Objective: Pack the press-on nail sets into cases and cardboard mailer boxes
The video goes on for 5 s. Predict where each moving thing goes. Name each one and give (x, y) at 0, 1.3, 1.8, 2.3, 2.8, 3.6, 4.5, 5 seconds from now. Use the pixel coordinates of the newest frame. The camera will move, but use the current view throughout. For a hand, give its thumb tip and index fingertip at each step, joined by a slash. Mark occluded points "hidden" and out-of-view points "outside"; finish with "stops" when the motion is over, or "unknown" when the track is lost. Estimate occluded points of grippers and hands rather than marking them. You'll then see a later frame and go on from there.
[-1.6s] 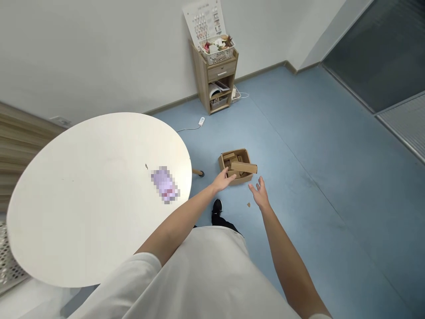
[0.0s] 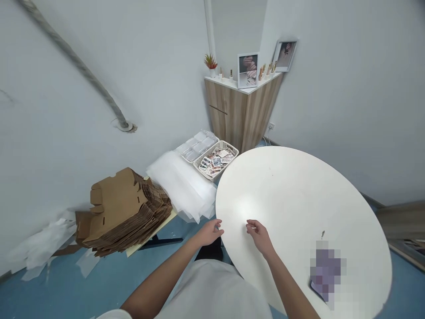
card of dark press-on nails: (205, 164) (206, 163) (207, 163) (228, 192) (249, 220) (236, 209) (229, 193) (229, 191)
left hand: (225, 230)/(223, 222) (207, 165)/(205, 163) (207, 163)/(206, 160) (225, 188)/(228, 188) (243, 216)/(243, 216) (230, 215)/(236, 199) (224, 198)/(228, 186) (219, 202)/(225, 193)
right hand: (249, 226)/(247, 222) (204, 166)/(208, 164) (207, 165)/(210, 164) (234, 203)/(238, 199) (254, 225)/(257, 222) (237, 220)/(246, 207) (229, 201)/(235, 191) (224, 205)/(228, 195)

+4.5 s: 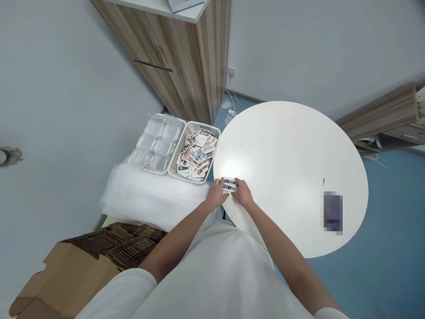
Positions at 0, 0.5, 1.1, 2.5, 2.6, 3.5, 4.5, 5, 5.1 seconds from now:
card of dark press-on nails: (229, 185) (229, 183) (227, 174) stops
clear hinged plastic case: hidden hidden hidden hidden hidden hidden (135, 159) (146, 165) (156, 168)
left hand: (228, 194)/(225, 178) (225, 202)/(225, 187) (224, 194)/(223, 179) (232, 221)/(230, 208) (237, 229)/(235, 216) (161, 192)/(153, 180) (138, 167)/(132, 157) (143, 167)/(143, 161) (150, 169)/(149, 162)
right hand: (234, 193)/(234, 179) (231, 202)/(231, 188) (228, 194)/(227, 180) (250, 232)/(246, 218) (253, 239)/(246, 226) (188, 204)/(185, 196) (136, 163)/(138, 158) (157, 173)/(160, 167) (167, 177)/(171, 170)

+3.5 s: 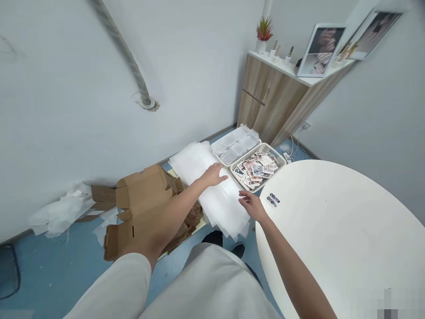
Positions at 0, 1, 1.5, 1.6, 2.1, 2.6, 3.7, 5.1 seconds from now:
clear hinged plastic case: hidden (219, 146) (227, 153) (232, 159) (281, 217) (336, 302) outside outside
left hand: (228, 177)/(225, 165) (216, 152)/(215, 143) (224, 154)/(224, 150) (229, 157)/(229, 153) (281, 214)/(280, 202) (327, 292)/(325, 278) outside/(338, 285) outside/(345, 301)
right hand: (241, 199)/(239, 192) (222, 149)/(222, 147) (233, 163)/(235, 160) (238, 169)/(241, 167) (291, 231)/(290, 225) outside/(344, 314) outside outside

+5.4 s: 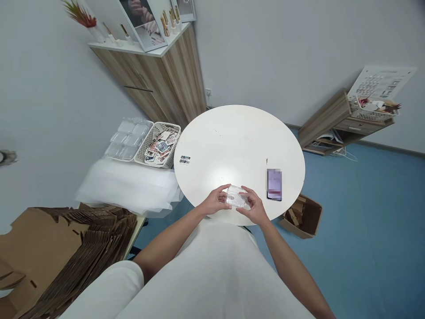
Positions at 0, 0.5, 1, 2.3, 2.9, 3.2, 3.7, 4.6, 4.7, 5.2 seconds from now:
clear hinged plastic case: (237, 197) (235, 194) (236, 191) (230, 186) (231, 183) stops
left hand: (232, 209)/(231, 186) (226, 201)/(225, 184) (227, 205)/(227, 195) (223, 195)/(223, 189) (225, 196)/(224, 188) (225, 195)/(224, 187) (222, 198)/(221, 190) (180, 168)/(182, 157) (180, 167)/(182, 156) (179, 166)/(185, 159)
right hand: (238, 210)/(240, 196) (237, 206)/(237, 192) (244, 186)/(238, 187) (232, 201)/(237, 190) (234, 199)/(236, 191) (234, 197)/(233, 192) (234, 198)/(238, 190) (192, 175)/(195, 167) (192, 173)/(195, 165) (190, 168)/(193, 159)

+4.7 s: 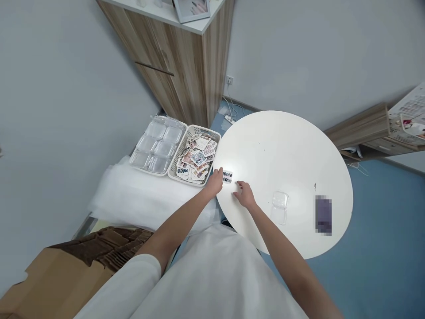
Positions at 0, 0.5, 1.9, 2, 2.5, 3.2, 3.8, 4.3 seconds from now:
card of dark press-on nails: (227, 177) (227, 178) (237, 196) (242, 200) (273, 217) (277, 216) stops
left hand: (220, 184)/(222, 170) (218, 182)/(223, 173) (230, 204)/(235, 187) (234, 207)/(240, 190) (266, 223)/(270, 208) (271, 223)/(273, 208) stops
right hand: (235, 193)/(237, 183) (231, 186)/(233, 174) (242, 207)/(246, 192) (246, 211)/(250, 196) (276, 227)/(280, 212) (282, 225)/(283, 211) stops

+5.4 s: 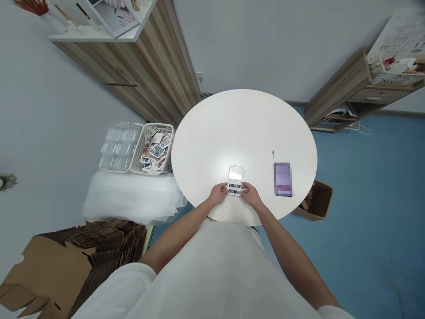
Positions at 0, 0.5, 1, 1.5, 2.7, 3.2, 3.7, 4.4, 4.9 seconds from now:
card of dark press-on nails: (234, 189) (223, 191) (218, 195) (218, 197) (217, 204) (219, 207) (224, 203) (234, 196) (218, 197)
clear hinged plastic case: (235, 182) (224, 185) (218, 188) (218, 190) (215, 204) (218, 207) (223, 202) (234, 195) (217, 196)
left hand: (227, 191)/(230, 185) (216, 190)/(218, 184) (210, 196)/(212, 189) (208, 197)/(211, 191) (207, 203)/(210, 196) (210, 205)/(215, 198) (219, 205)/(218, 196) (229, 201)/(225, 192) (212, 194)/(208, 188)
right hand: (242, 194)/(242, 183) (233, 199)/(233, 185) (225, 198)/(229, 190) (230, 189)/(230, 186) (227, 206)/(228, 194) (227, 211)/(231, 199) (231, 206)/(235, 195) (241, 200)/(244, 189) (226, 200)/(225, 187)

